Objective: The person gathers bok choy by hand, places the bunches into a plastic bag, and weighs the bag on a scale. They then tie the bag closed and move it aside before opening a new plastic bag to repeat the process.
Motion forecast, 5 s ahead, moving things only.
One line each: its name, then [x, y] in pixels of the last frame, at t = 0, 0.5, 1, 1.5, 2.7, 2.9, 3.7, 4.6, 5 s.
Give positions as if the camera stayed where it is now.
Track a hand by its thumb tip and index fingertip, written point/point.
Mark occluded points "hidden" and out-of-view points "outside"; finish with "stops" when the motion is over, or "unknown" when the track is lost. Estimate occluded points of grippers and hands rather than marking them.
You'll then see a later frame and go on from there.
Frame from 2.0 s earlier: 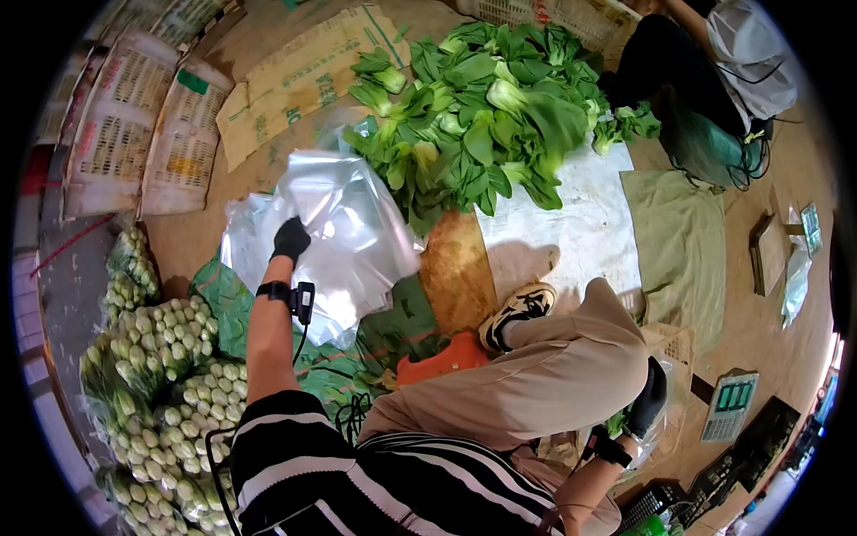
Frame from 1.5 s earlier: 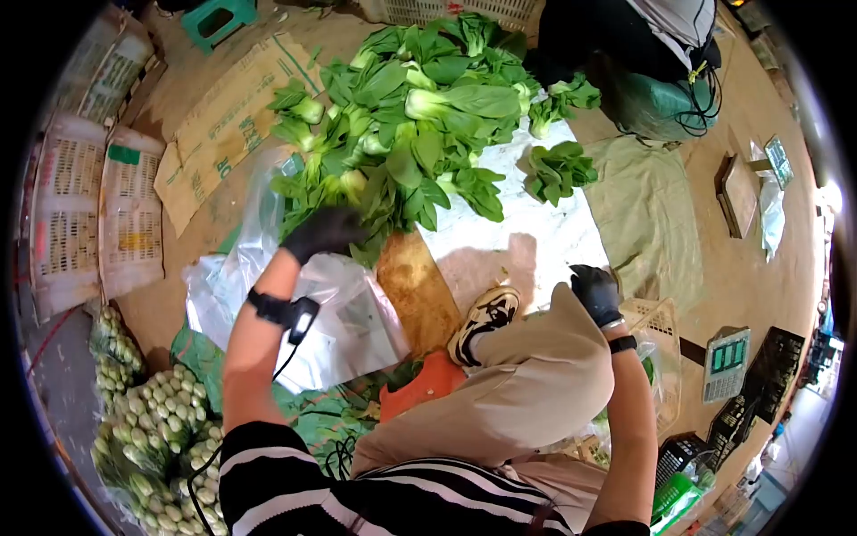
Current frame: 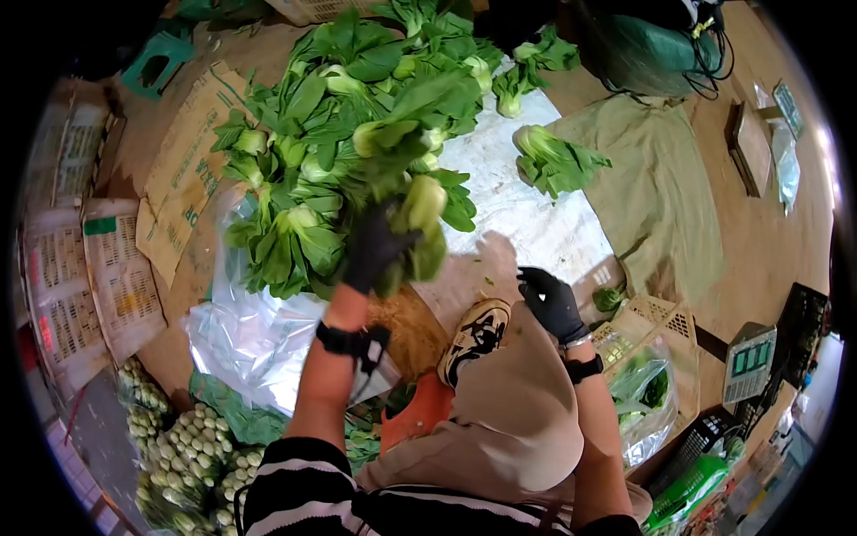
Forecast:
clear plastic bag: [639, 395] [639, 395] [639, 395] [639, 395] [639, 395] [639, 395] [639, 395] [633, 398] [640, 421]
pair of bok choy heads: [415, 228] [500, 276] [516, 278] [516, 278] [514, 270] [524, 255] [639, 450] [625, 386] [615, 395]
bok choy head: [556, 161] [556, 161] [566, 156] [585, 250] [548, 282] [549, 278] [666, 450] [653, 371] [647, 379]
bok choy head: [408, 114] [408, 114] [433, 151] [393, 234] [402, 279] stops
left hand: [419, 231]/[400, 192] [478, 268]/[488, 243] [395, 154]/[409, 119] [395, 203]/[407, 193] [507, 279]/[502, 261] [507, 260]/[507, 247] [644, 445]/[653, 427] [613, 406]/[610, 405] [610, 411]/[633, 396]
right hand: [524, 283]/[526, 268] [509, 268]/[545, 242] [532, 156]/[551, 121] [578, 246]/[597, 240] [539, 290]/[549, 267] [546, 293]/[559, 261] [681, 455]/[682, 440] [622, 395]/[652, 367] [611, 401]/[641, 372]

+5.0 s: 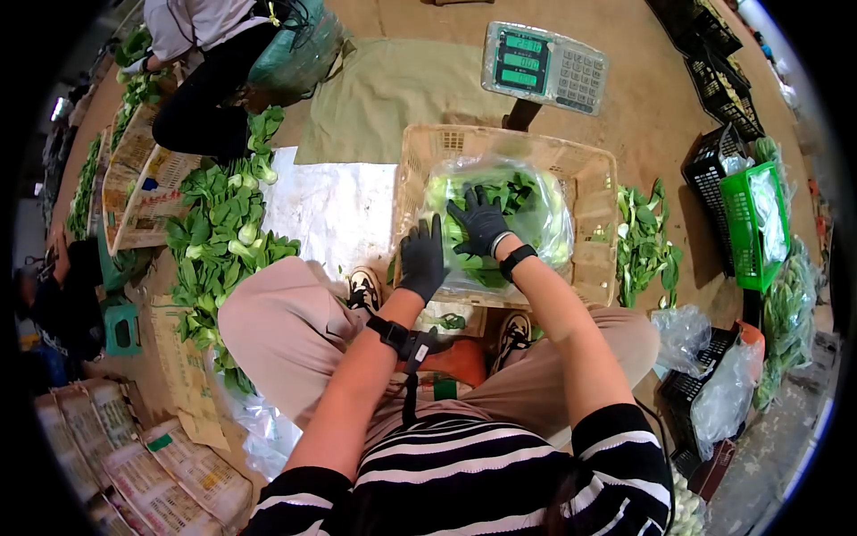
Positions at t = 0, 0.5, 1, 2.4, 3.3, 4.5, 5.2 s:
clear plastic bag: [498, 225] [489, 226] [484, 221] [525, 213] stops
bok choy head: [303, 313] [303, 313] [303, 313] [350, 257] [350, 243] [303, 255] [440, 232]
bok choy head: hidden hidden [256, 284] [336, 208] [334, 213] [306, 237] [479, 273]
bok choy head: hidden hidden hidden [277, 303] [313, 320] [283, 251] [424, 215]
left hand: [443, 249]/[434, 220] [405, 220]/[418, 212] [349, 283]/[345, 251] [308, 243]/[310, 230] [277, 312]/[283, 316] [296, 270]/[304, 260] [464, 204]/[467, 202]
right hand: [465, 242]/[452, 198] [465, 235]/[450, 204] [478, 226]/[480, 193] [340, 211]/[331, 188] [332, 241]/[314, 206] [279, 222]/[284, 196] [506, 253]/[482, 230]

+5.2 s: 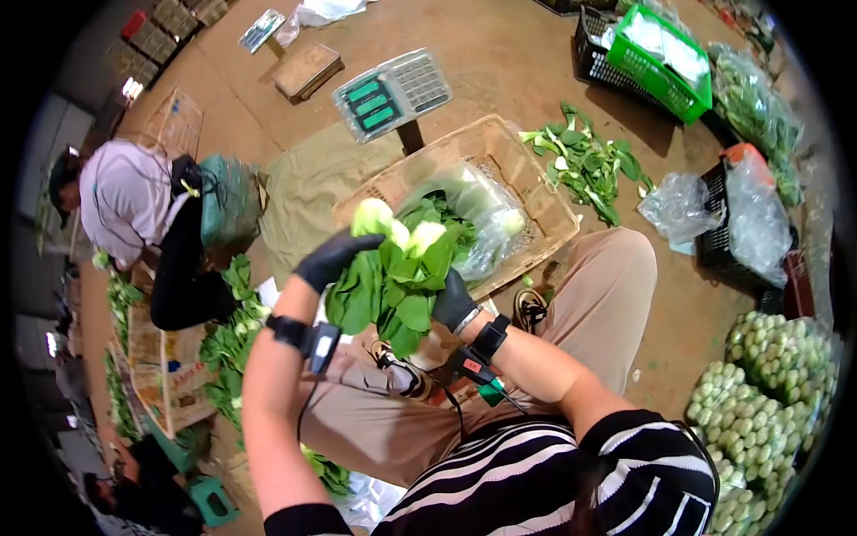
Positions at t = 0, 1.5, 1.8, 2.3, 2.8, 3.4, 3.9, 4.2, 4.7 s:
clear plastic bag: [469, 221] [457, 223] [447, 218] [455, 214] [445, 206] [421, 225] stops
bok choy head: [395, 268] [461, 206] [451, 208] [465, 223] hidden hidden hidden hidden hidden
bok choy head: [422, 275] [479, 232] [478, 231] [485, 233] hidden hidden hidden hidden hidden
bok choy head: [362, 261] [441, 194] [431, 199] [440, 212] hidden hidden hidden hidden hidden
bok choy head: hidden hidden [347, 335] [347, 335] [347, 335] [347, 335] [342, 328] [322, 350] [332, 323]
bok choy head: hidden hidden hidden hidden hidden hidden [357, 399] [361, 400] [345, 342]
left hand: [378, 235]/[384, 232] [488, 220]/[464, 174] [487, 226]/[465, 175] [481, 224]/[457, 186] [486, 228]/[473, 189] [240, 411]/[238, 399] [339, 334]/[327, 346] [327, 375]/[310, 383] [328, 344]/[316, 355]
right hand: [436, 248]/[409, 244] [497, 220]/[505, 219] [494, 180]/[504, 155] [500, 154]/[493, 160] [500, 102]/[482, 104] [398, 203]/[374, 175] [308, 314]/[306, 317] [321, 335]/[318, 325] [341, 328]/[328, 308]

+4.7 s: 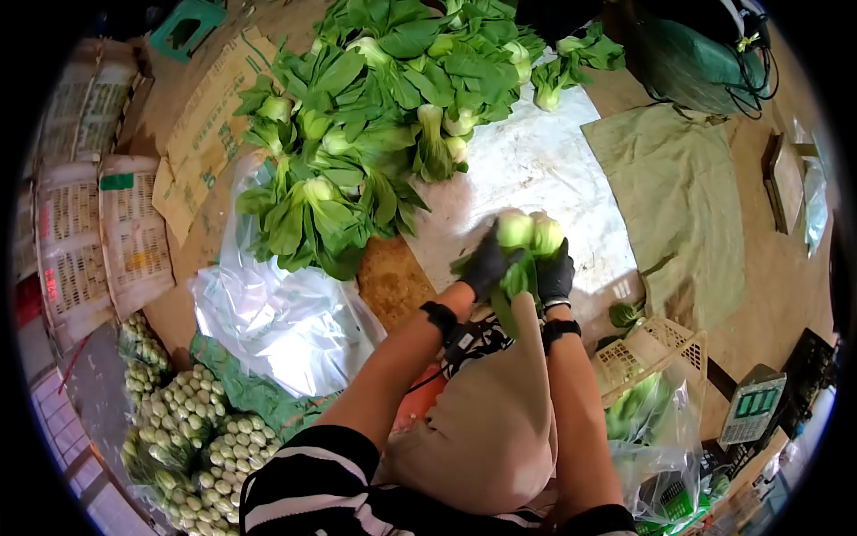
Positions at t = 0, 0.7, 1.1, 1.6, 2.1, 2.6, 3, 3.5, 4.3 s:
clear plastic bag: [653, 442] [653, 442] [653, 442] [653, 442] [653, 442] [653, 442] [645, 445] [655, 474] [629, 446]
bok choy head: [545, 244] [553, 258] [548, 261] hidden [616, 517] [619, 454] [615, 458] [615, 434] hidden
bok choy head: [513, 255] [503, 259] [509, 251] hidden [634, 479] [628, 417] [626, 419] [627, 403] hidden
bok choy head: [431, 141] [433, 172] [494, 245] hidden [653, 482] [656, 414] [650, 419] [651, 399] hidden
left hand: [518, 248]/[494, 214] [460, 159]/[446, 144] [509, 238]/[507, 233] unknown
right hand: [536, 257]/[566, 236] [541, 259]/[569, 246] [538, 254]/[545, 246] unknown

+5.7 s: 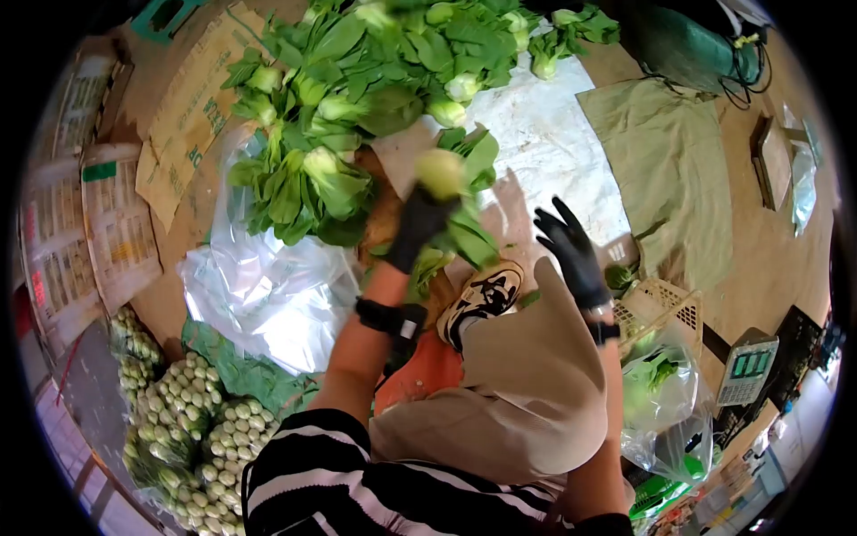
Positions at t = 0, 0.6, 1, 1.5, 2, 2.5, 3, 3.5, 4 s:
bok choy head: [445, 201] [584, 214] [593, 256] [569, 260] [557, 240] [555, 238] [560, 233] [722, 489] [629, 449]
bok choy head: [471, 161] [471, 161] [573, 174] [556, 210] [518, 231] [528, 223] [536, 217] [735, 452] [641, 428]
bok choy head: [422, 275] [422, 275] [422, 275] [446, 261] [465, 250] [579, 213] [630, 228] hidden outside
left hand: [463, 199]/[451, 173] [470, 193]/[471, 181] [543, 217]/[562, 203] [567, 219]/[554, 205] [425, 258]/[418, 225] [505, 207]/[501, 198] [520, 208]/[514, 205] [730, 439]/[767, 392] [667, 439]/[664, 433]
right hand: [549, 232]/[552, 202] [569, 217]/[603, 187] [587, 233]/[611, 229] [580, 241]/[578, 242] [543, 223]/[587, 230] [541, 224]/[589, 229] [549, 218]/[592, 231] [707, 528]/[741, 499] [640, 455]/[640, 434]

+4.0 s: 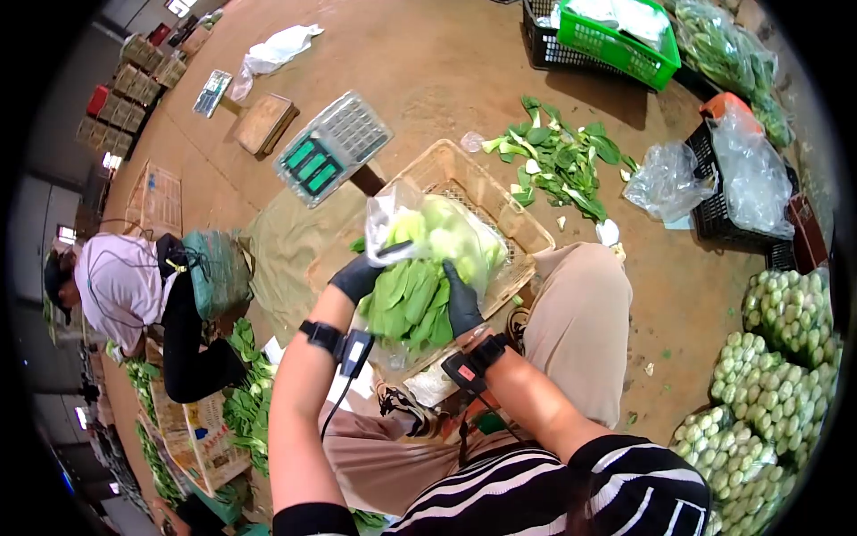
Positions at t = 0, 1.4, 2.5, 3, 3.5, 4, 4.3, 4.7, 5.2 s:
clear plastic bag: [439, 248] [403, 256] [381, 280] stops
bok choy head: [442, 281] [455, 268] hidden hidden hidden hidden hidden hidden hidden
bok choy head: [415, 279] [431, 259] hidden hidden hidden hidden hidden hidden hidden
bok choy head: [392, 272] [381, 251] hidden hidden hidden hidden hidden hidden hidden
bok choy head: hidden hidden [346, 360] [346, 360] [344, 365] [362, 347] [356, 354] stops
bok choy head: hidden hidden [290, 451] [295, 423] [291, 418] [345, 387] stops
bok choy head: hidden hidden hidden hidden hidden [306, 427] [306, 424] [300, 423] [343, 408]
left hand: [400, 246]/[411, 239] [456, 245]/[423, 206] [337, 495]/[330, 497] [300, 417]/[291, 422] [304, 430]/[284, 423] [328, 387]/[323, 386] [307, 415]/[305, 412] [308, 424]/[294, 417] [338, 401]/[336, 401]
right hand: [448, 255]/[430, 266] [382, 180]/[381, 197] [311, 231]/[299, 205] [320, 411]/[319, 407] [324, 390]/[312, 374] [346, 371]/[336, 353] [344, 381]/[325, 357] [345, 379]/[326, 355] [335, 377]/[329, 352]

